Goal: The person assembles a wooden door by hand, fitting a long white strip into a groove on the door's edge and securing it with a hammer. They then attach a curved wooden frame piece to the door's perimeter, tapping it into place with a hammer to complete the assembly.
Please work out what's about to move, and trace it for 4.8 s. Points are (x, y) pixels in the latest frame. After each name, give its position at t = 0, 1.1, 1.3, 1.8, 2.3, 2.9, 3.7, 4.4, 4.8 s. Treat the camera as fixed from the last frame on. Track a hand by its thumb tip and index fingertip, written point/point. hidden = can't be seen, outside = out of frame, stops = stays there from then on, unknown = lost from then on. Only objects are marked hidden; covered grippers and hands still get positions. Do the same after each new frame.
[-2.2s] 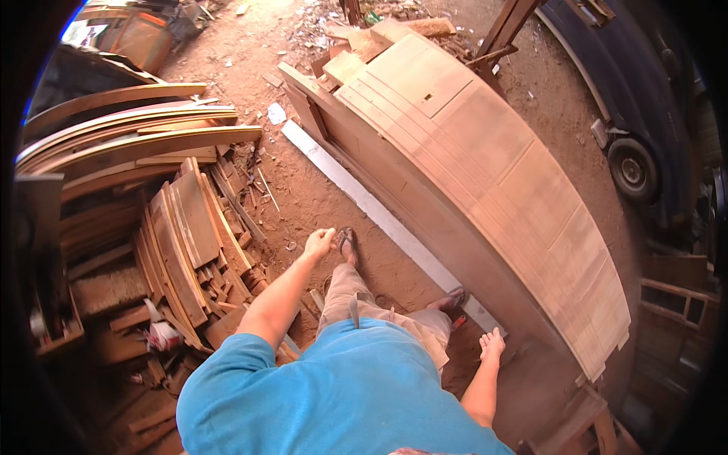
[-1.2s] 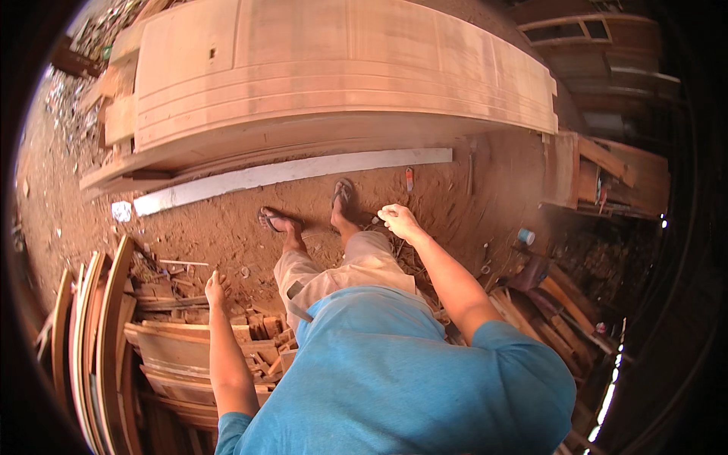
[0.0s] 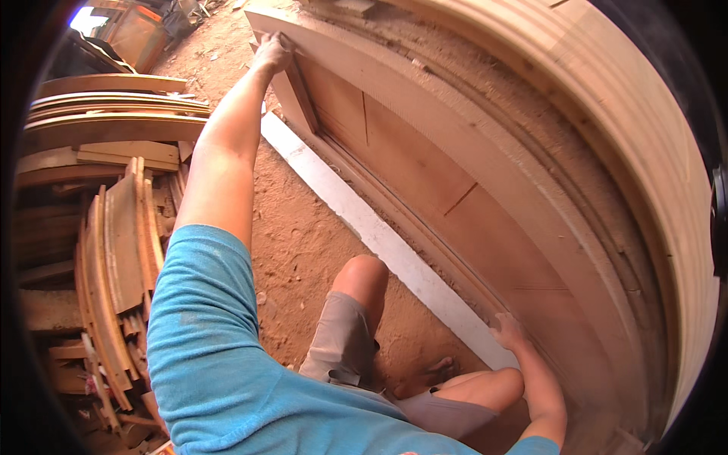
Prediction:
short wooden board with tenons: (293, 93) (267, 117) (265, 133) (250, 190) (269, 240) stops
long grooved wooden door stile: (419, 237) (415, 229) (415, 230) (418, 237) (412, 239) (446, 281) (431, 273) stops
left hand: (291, 45)/(276, 29) (229, 96)/(225, 111) (277, 146)/(256, 147) (226, 229)/(227, 227) (308, 230)/(298, 218) (410, 269)/(426, 239) (392, 265)/(391, 239) (387, 248)/(395, 229) (385, 249)/(393, 236)
right hand: (494, 329)/(499, 315) (477, 322)/(486, 311) (477, 320)/(486, 309) (471, 321)/(480, 309) (478, 330)/(489, 304) (480, 351)/(507, 325) (492, 359)/(506, 351) (493, 358)/(504, 348) (492, 355)/(502, 345)

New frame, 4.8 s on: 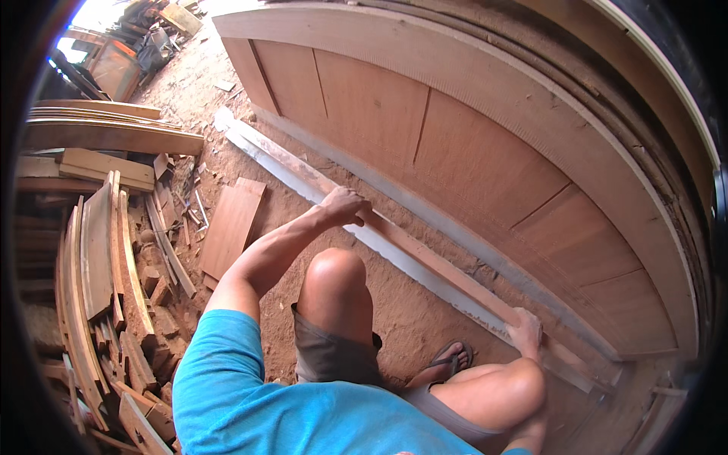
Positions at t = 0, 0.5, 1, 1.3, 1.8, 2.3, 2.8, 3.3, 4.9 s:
long grooved wooden door stile: (419, 251) (422, 266) (435, 265) (448, 253) (461, 254) (480, 262) (468, 253) (431, 232) (431, 227)
left hand: (359, 226)/(365, 211) (362, 227)/(369, 208) (354, 238)/(379, 206) (377, 205)/(375, 198) (381, 204)/(385, 186) (383, 200)/(393, 187) (384, 199)/(384, 189) (381, 198)/(380, 186) (418, 212)/(412, 210)
right hand: (507, 325)/(515, 311) (500, 325)/(512, 305) (493, 332)/(510, 295) (508, 316)/(517, 297) (517, 307)/(531, 297) (526, 296)/(533, 295) (526, 298)/(532, 296) (520, 295)/(526, 289) (511, 273)/(510, 278)

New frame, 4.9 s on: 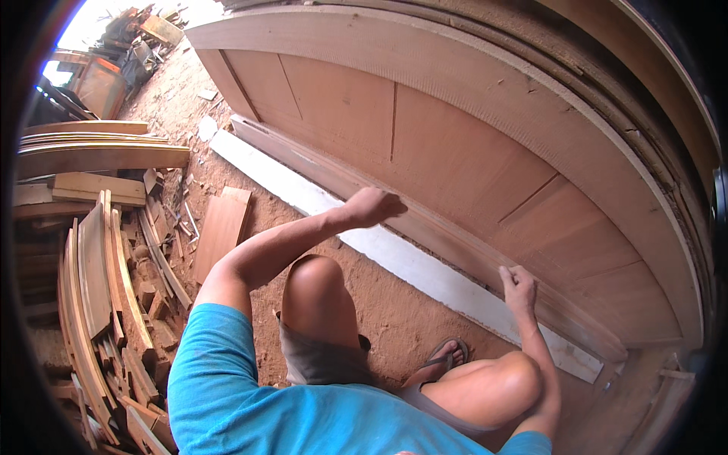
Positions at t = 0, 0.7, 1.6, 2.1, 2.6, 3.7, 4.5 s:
large grooved wooden door panel: (660, 63) (660, 63) (660, 63) (660, 63) (664, 123) (687, 157) hidden
left hand: (403, 210)/(398, 208) (363, 197)/(389, 210) unknown
right hand: (505, 270)/(505, 274) (479, 99)/(448, 50) (667, 353)/(663, 335) unknown

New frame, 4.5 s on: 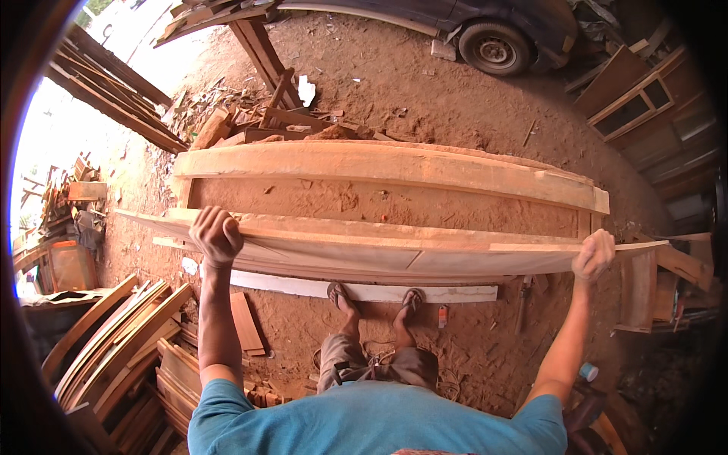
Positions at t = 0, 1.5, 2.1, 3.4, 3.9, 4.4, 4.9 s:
large grooved wooden door panel: (381, 253) (369, 172) (310, 253) (344, 281) (341, 277) (347, 272) (354, 262)
left hand: (228, 214)/(228, 229) (260, 137)/(244, 121) (182, 254)/(159, 238) (276, 285)/(263, 278) (281, 280)/(269, 270) (283, 275)/(272, 265) (281, 266)/(272, 259)
right hand: (593, 235)/(592, 246) (551, 173)/(564, 161) (597, 275)/(608, 261) (455, 293)/(458, 291) (443, 289)/(447, 285) (440, 283)/(444, 277) (439, 280)/(445, 272)

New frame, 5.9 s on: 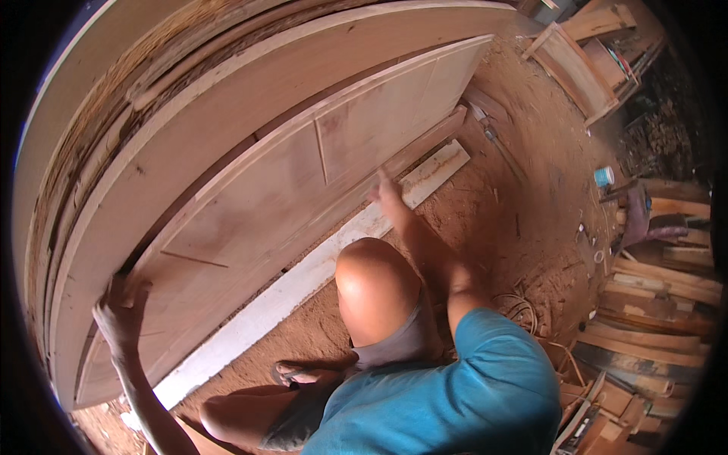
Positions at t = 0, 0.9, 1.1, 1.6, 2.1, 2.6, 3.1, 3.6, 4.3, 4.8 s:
large grooved wooden door panel: (284, 199) (280, 214) (292, 210) (293, 203) (296, 209) (290, 204) (272, 216) (224, 270) (145, 319) (145, 319)
left hand: (143, 283)/(124, 283) (151, 307)/(127, 313) (153, 306)/(128, 310) (151, 301)/(127, 305) (148, 301)/(124, 306) (146, 289)/(123, 296) (158, 293)/(129, 281) (162, 276)/(133, 261) (146, 302)/(124, 292) outside
right hand: (379, 163)/(384, 177) (446, 108)/(479, 91) (464, 80)/(474, 47) (454, 71)/(467, 52) (455, 72)/(465, 53) (449, 71)/(459, 49) (459, 75)/(465, 44) (452, 59)/(460, 39) (216, 208)/(194, 185) (89, 388)/(78, 365)

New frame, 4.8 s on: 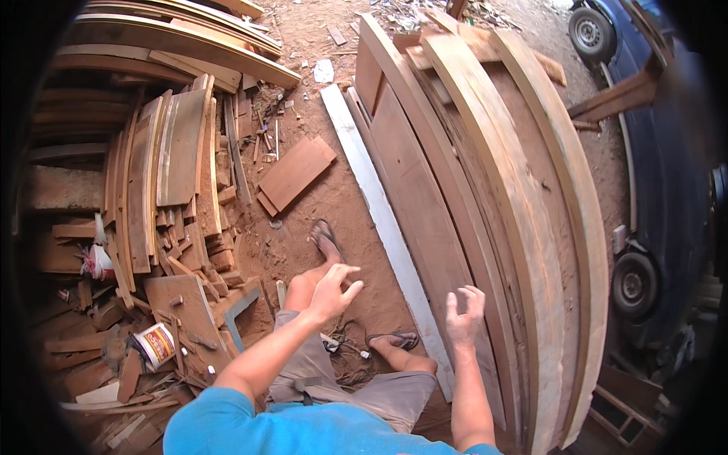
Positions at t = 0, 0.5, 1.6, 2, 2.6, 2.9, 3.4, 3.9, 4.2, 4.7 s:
short wooden board with tenons: (296, 174) (296, 174) (271, 178) (267, 172) (345, 124) (368, 82) (366, 78) (360, 77) stops
left hand: (360, 286)/(357, 271) (271, 227)/(269, 223) (249, 224)/(255, 232) (268, 187)/(285, 190) (336, 153)/(353, 167) (370, 108)/(382, 120) (373, 95)/(376, 115) (370, 91)/(375, 111) (369, 87)/(377, 109) (369, 83)/(375, 107)
right hand: (452, 297)/(462, 292) (355, 193)/(367, 193) (271, 176)/(277, 179) (255, 162)/(261, 144) (340, 98)/(347, 106) (387, 65)/(392, 75) (379, 63)/(385, 68) (371, 58)/(376, 62) (365, 54)/(372, 59) (366, 53)/(374, 58)

